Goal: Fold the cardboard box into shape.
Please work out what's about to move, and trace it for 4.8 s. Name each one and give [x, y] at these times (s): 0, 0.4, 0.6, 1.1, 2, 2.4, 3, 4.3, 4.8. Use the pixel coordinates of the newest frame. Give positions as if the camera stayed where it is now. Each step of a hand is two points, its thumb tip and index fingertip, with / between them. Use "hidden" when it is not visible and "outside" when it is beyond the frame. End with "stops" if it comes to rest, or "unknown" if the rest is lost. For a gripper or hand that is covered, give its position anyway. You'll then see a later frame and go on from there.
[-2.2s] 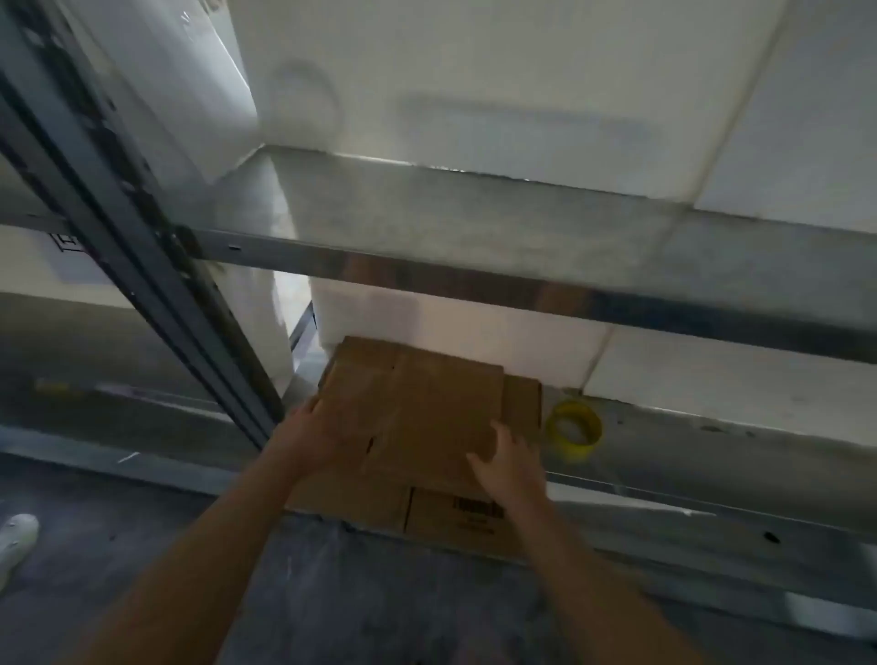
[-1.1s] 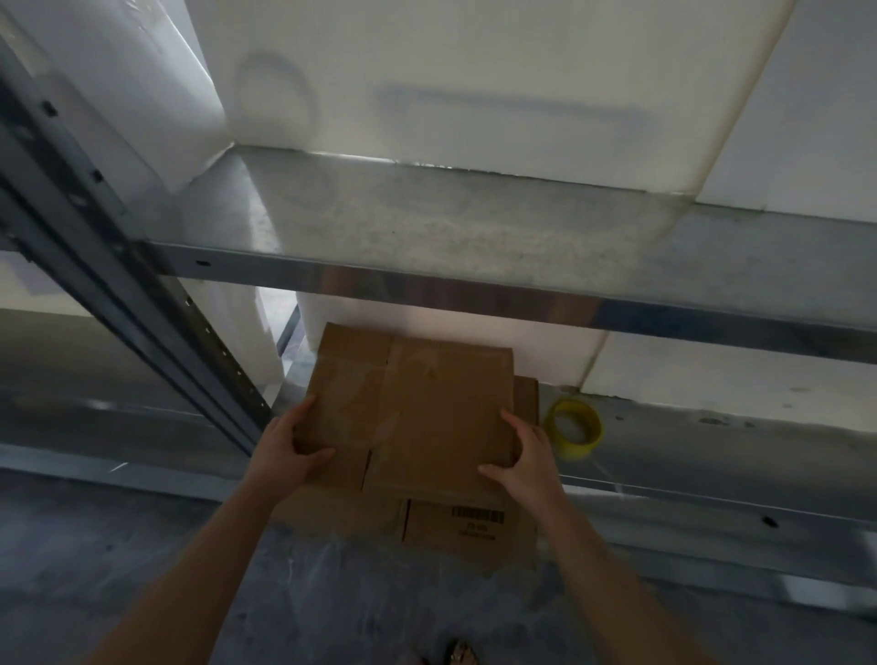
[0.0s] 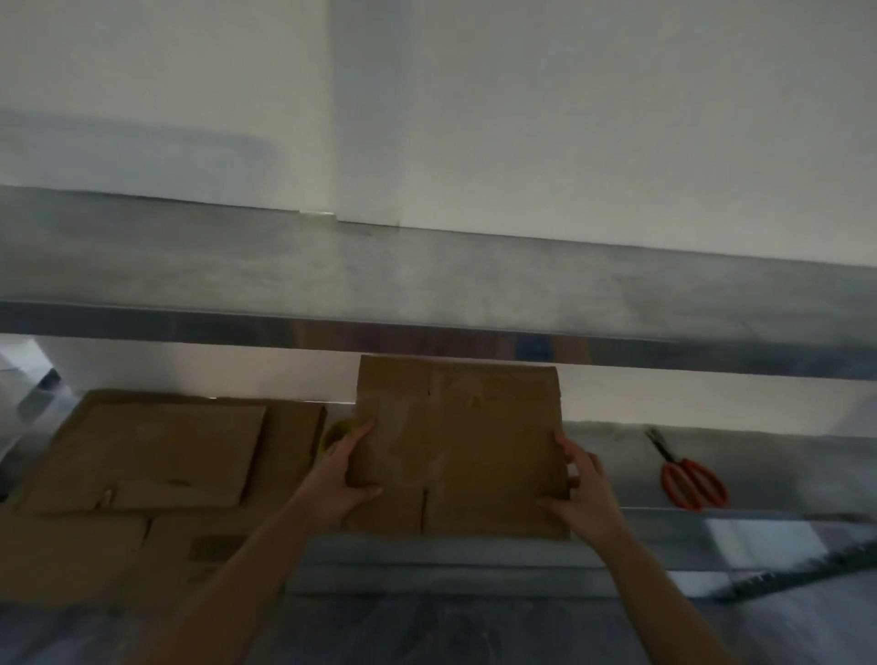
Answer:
small brown cardboard box: [459, 447] [538, 450] [549, 434] [545, 451] [566, 447] [558, 458] [563, 450] [548, 484] [532, 458]
left hand: [387, 489]/[374, 416] [468, 493]/[441, 409] [479, 484]/[459, 418] [505, 491]/[455, 418] [537, 451]/[500, 403] [521, 480]/[518, 447] [543, 466]/[503, 378] [524, 494]/[507, 441] [504, 457]/[479, 417]
right hand: [536, 502]/[556, 435] [620, 473]/[630, 442] [634, 463]/[648, 433] [605, 484]/[630, 433] [626, 467]/[641, 419] [630, 471]/[617, 449] [628, 466]/[655, 392] [610, 487]/[612, 443] [593, 453]/[596, 419]

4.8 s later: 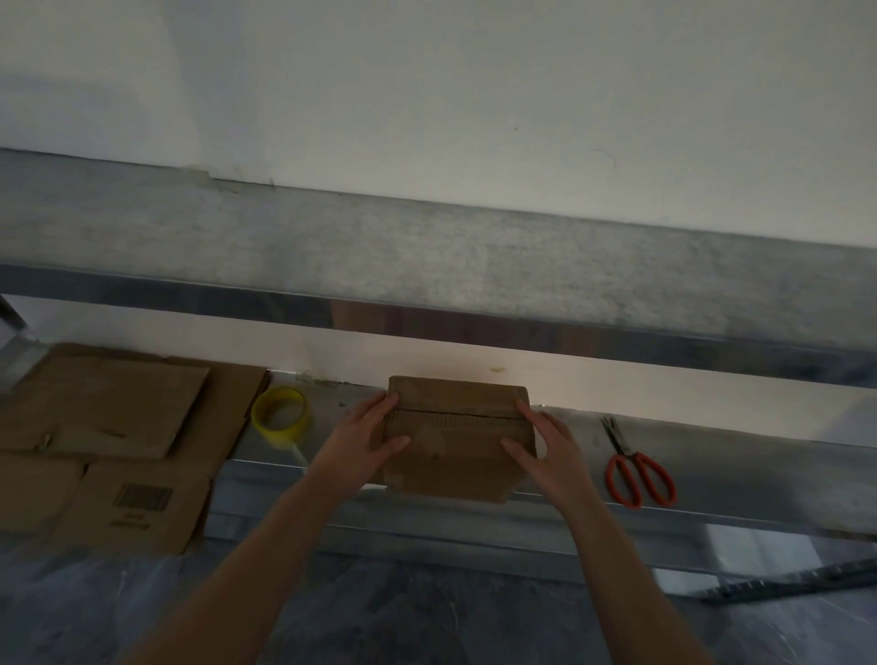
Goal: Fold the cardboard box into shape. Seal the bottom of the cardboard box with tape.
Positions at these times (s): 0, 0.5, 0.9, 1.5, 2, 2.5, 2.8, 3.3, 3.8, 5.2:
yellow tape roll: [281, 415] [281, 415] [281, 415] [275, 410] [246, 414] [322, 429] [395, 427] [406, 399] [400, 402] [419, 400]
left hand: [405, 433]/[392, 391] [352, 447]/[350, 400] [252, 463]/[259, 422] [262, 435]/[276, 416] [239, 416]/[255, 398] [350, 444]/[343, 409] [417, 442]/[414, 408] [427, 416]/[424, 386] [424, 400]/[418, 376] [430, 397]/[432, 363]
right hand: [504, 437]/[520, 402] [409, 431]/[412, 388] [288, 466]/[301, 429] [305, 453]/[309, 451] [293, 431]/[299, 412] [386, 427]/[388, 424] [476, 418]/[487, 423] [520, 409]/[522, 412] [531, 406]/[534, 401] [548, 414]/[547, 407]

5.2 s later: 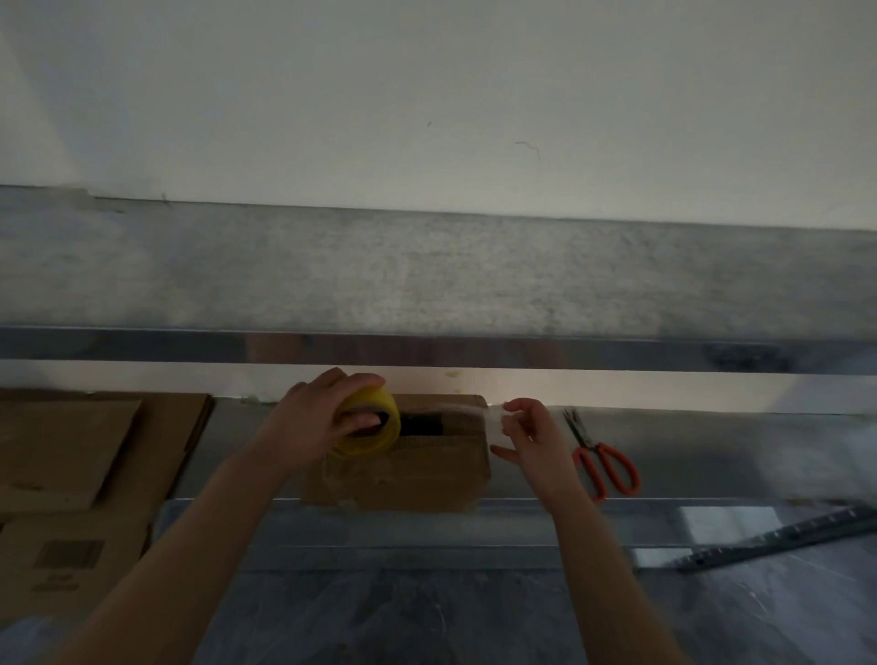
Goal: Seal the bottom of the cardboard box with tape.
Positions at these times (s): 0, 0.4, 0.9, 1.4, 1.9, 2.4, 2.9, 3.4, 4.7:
yellow tape roll: [364, 421] [365, 424] [366, 427] [367, 427] [360, 427] [323, 413] [288, 437] [289, 446] [272, 451]
left hand: [376, 417]/[378, 378] [378, 426]/[375, 387] [367, 433]/[379, 391] [371, 434]/[378, 387] [355, 445]/[355, 400] [330, 416]/[336, 381] [300, 450]/[294, 428] [306, 455]/[298, 432] [289, 466]/[283, 436]
right hand: [504, 419]/[503, 412] [495, 428]/[500, 416] [487, 430]/[492, 423] [488, 454]/[484, 430] [458, 457]/[479, 419] [457, 448]/[475, 417] [455, 449]/[473, 421] stops

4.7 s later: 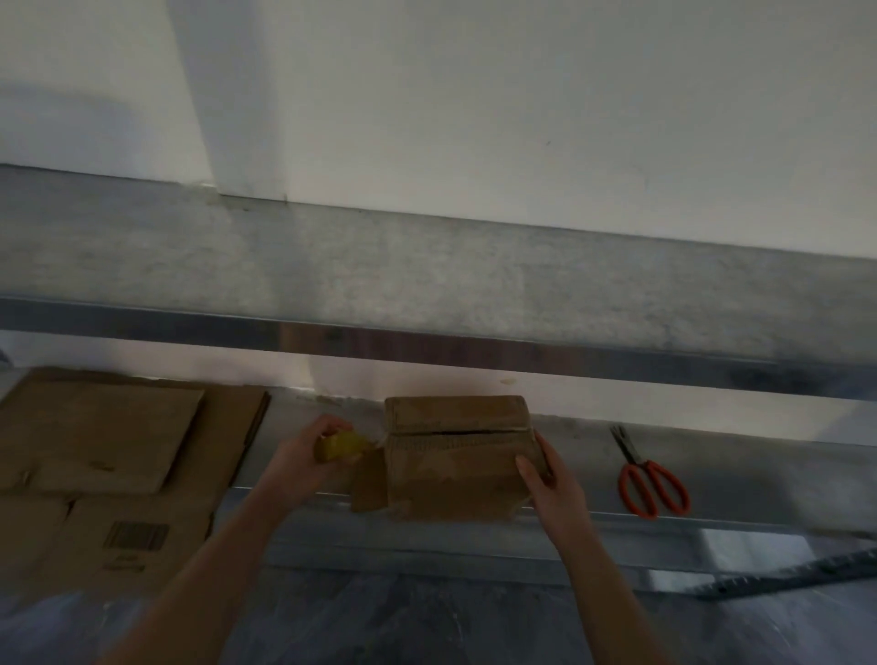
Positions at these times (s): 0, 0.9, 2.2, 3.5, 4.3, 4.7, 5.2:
yellow tape roll: [341, 447] [340, 457] [324, 462] [325, 468] [325, 463] [330, 460] [337, 469]
red-handled scissors: [647, 479] [643, 465] [526, 562] [383, 526] [425, 570] [564, 522] [567, 470]
left hand: [356, 462]/[352, 432] [359, 457]/[350, 441] [353, 459]/[347, 438] [347, 434]/[346, 443] [346, 432]/[348, 438] [346, 431]/[349, 436] [351, 435]/[354, 440]
right hand: [517, 454]/[530, 428] [625, 494]/[639, 462] [499, 586]/[534, 552] [373, 522]/[376, 529] [413, 590]/[432, 552] [550, 531]/[579, 510] [562, 485]/[582, 466]

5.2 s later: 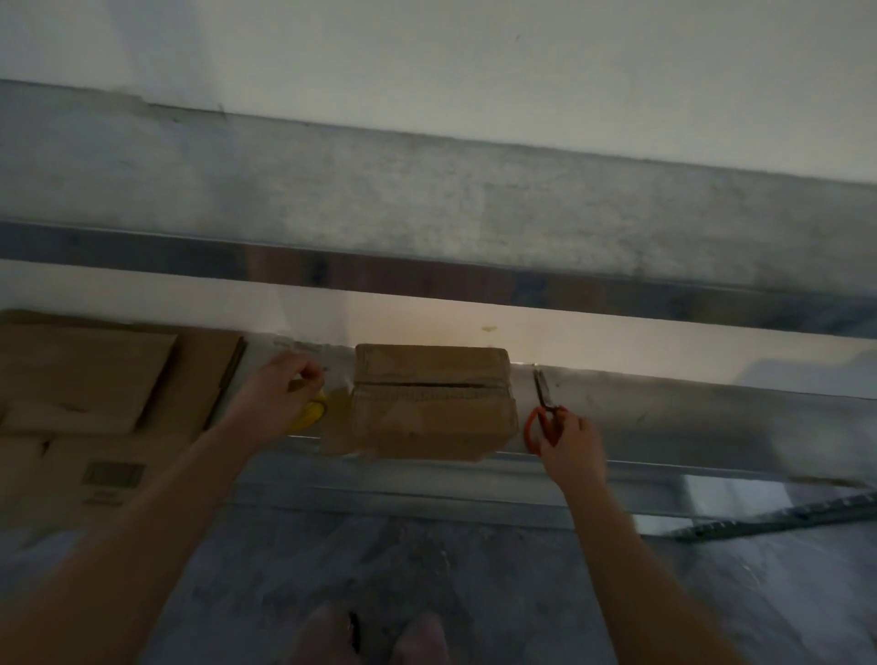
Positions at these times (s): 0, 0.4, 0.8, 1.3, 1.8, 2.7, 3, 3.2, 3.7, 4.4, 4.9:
yellow tape roll: [306, 411] [303, 412] [290, 414] [249, 418] [217, 415] [209, 426] [219, 394] [239, 394] [245, 403] stops
left hand: [321, 378]/[323, 383] [320, 377]/[323, 379] [308, 381]/[309, 382] [262, 394]/[263, 395] [237, 395]/[236, 394] [218, 456]/[228, 402] [246, 424]/[253, 373] [256, 428]/[268, 391] [260, 437]/[274, 389] [269, 446]/[279, 398] [387, 412]/[366, 363]
right hand: [540, 432]/[562, 414] [515, 451]/[536, 416] [457, 404]/[499, 366] [457, 402]/[495, 364] [404, 414]/[430, 375] [245, 438]/[250, 441] [268, 428]/[267, 434] [283, 430]/[281, 435] [299, 430]/[304, 437] [283, 465]/[306, 414] [493, 416]/[507, 382]

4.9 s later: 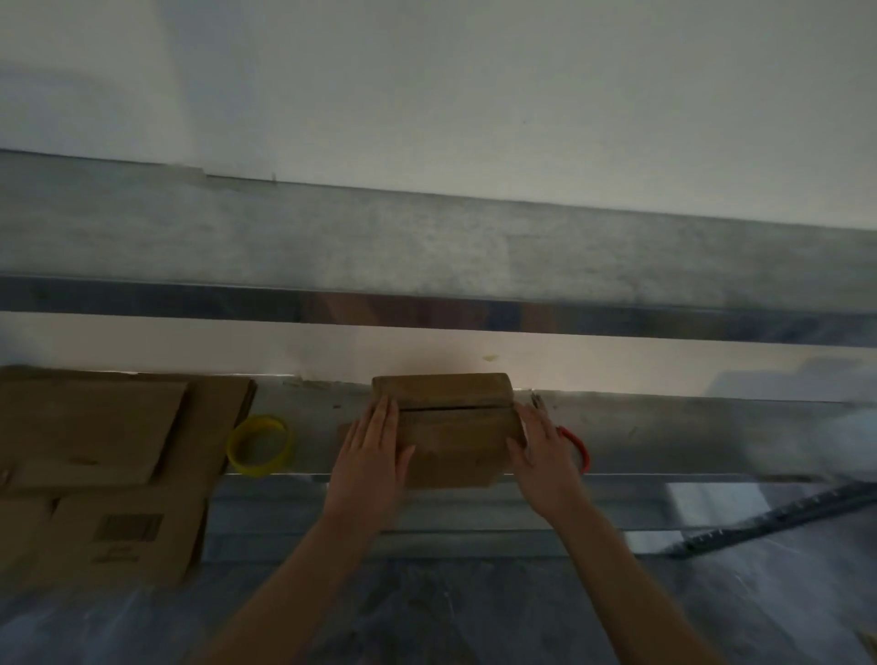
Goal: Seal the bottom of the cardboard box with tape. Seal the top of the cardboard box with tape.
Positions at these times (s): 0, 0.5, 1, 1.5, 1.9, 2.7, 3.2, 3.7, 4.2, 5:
small brown cardboard box: [445, 429] [448, 432] [436, 443] [397, 432] [409, 418] stops
yellow tape roll: [260, 446] [260, 446] [260, 446] [260, 446] [260, 446] [260, 446] [259, 445] [247, 456] [298, 472] [341, 466]
left hand: [412, 439]/[388, 395] [406, 433]/[383, 401] [405, 458]/[395, 397] [376, 491]/[355, 425] [393, 457]/[378, 402] [238, 497]/[239, 442] [247, 476]/[263, 453] [249, 461]/[258, 433] [326, 473]/[320, 440] [353, 473]/[352, 438]
right hand: [507, 436]/[515, 404] [484, 437]/[518, 393] [423, 496]/[480, 439] [381, 496]/[418, 419] [418, 462]/[435, 401] [285, 511]/[284, 456] [290, 470]/[302, 461] [287, 459]/[290, 460] [366, 451]/[384, 453] [459, 456]/[464, 459]

